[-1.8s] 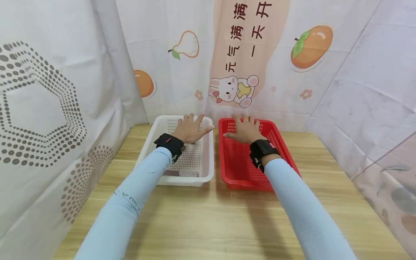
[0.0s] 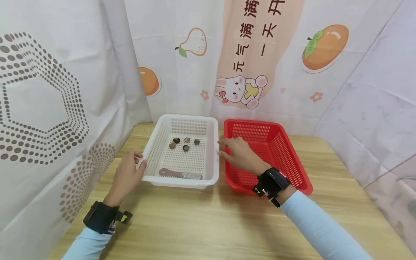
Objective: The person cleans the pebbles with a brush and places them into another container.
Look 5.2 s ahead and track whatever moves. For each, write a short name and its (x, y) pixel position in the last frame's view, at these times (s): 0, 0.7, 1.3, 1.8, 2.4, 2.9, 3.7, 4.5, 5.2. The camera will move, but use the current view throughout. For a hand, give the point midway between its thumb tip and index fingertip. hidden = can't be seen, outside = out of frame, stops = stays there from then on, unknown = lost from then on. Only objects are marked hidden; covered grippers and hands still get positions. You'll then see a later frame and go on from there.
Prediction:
mauve brush with white bristles: (181, 174) (181, 174) (181, 174) (181, 174) (182, 175) (185, 175) (179, 136) (170, 119) (183, 105)
left hand: (146, 159) (146, 160) (169, 157) (170, 172) (172, 175) (175, 178) (178, 147) (170, 131) (181, 114)
right hand: (222, 150) (215, 169) (213, 182) (213, 181) (214, 181) (213, 182) stops

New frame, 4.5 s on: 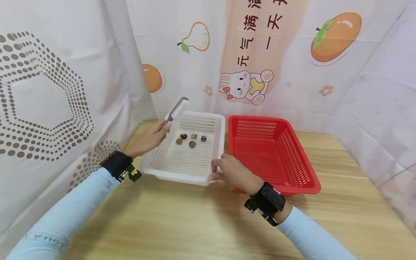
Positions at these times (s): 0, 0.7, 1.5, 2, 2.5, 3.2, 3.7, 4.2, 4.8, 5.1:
mauve brush with white bristles: (170, 116) (183, 101) (177, 111) (182, 106) (183, 107) (175, 107) (168, 110) (163, 108) (157, 117) (156, 118)
left hand: (172, 129) (183, 111) (177, 118) (183, 113) (184, 114) (176, 114) (169, 117) (163, 118) (157, 128) (157, 128)
right hand: (215, 181) (216, 183) (215, 181) (216, 183) (214, 180) (198, 156) (193, 148) (191, 146) (192, 157) (192, 147)

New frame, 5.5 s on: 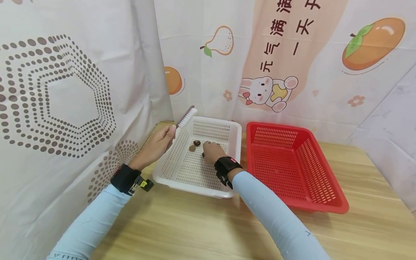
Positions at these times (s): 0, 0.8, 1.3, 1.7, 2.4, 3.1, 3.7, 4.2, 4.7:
mauve brush with white bristles: (178, 126) (177, 127) (176, 128) (180, 129) (187, 133) (191, 140) (195, 146) stops
dark round pebble: (204, 155) (203, 153) (202, 151) (201, 155) (207, 149) (213, 151) (208, 149) (206, 151) (211, 150)
left hand: (176, 134) (177, 136) (176, 135) (179, 136) (186, 142) (188, 149) (192, 153) (193, 156) (193, 158)

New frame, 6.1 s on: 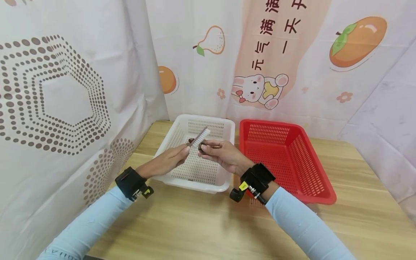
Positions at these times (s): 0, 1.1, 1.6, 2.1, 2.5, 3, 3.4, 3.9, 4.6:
mauve brush with white bristles: (192, 143) (196, 133) (197, 130) (199, 127) (196, 129) (195, 126) (192, 126) (194, 126) (196, 128)
dark round pebble: (202, 146) (201, 138) (204, 134) (208, 129) (206, 132) (205, 127) (203, 125) (204, 127) (207, 127)
left hand: (190, 154) (192, 144) (193, 141) (195, 138) (193, 140) (191, 138) (189, 137) (191, 138) (196, 136)
right hand: (206, 147) (207, 139) (207, 135) (210, 131) (209, 134) (207, 130) (205, 128) (206, 129) (210, 130)

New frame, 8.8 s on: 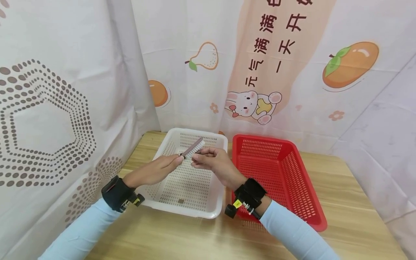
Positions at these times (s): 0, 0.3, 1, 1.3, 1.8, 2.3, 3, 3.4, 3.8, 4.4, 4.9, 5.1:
right hand: (200, 156) (201, 156) (201, 159) (203, 158) (205, 158) (204, 156) (205, 153) (204, 152) (204, 155) (207, 155) (208, 153) (205, 156)

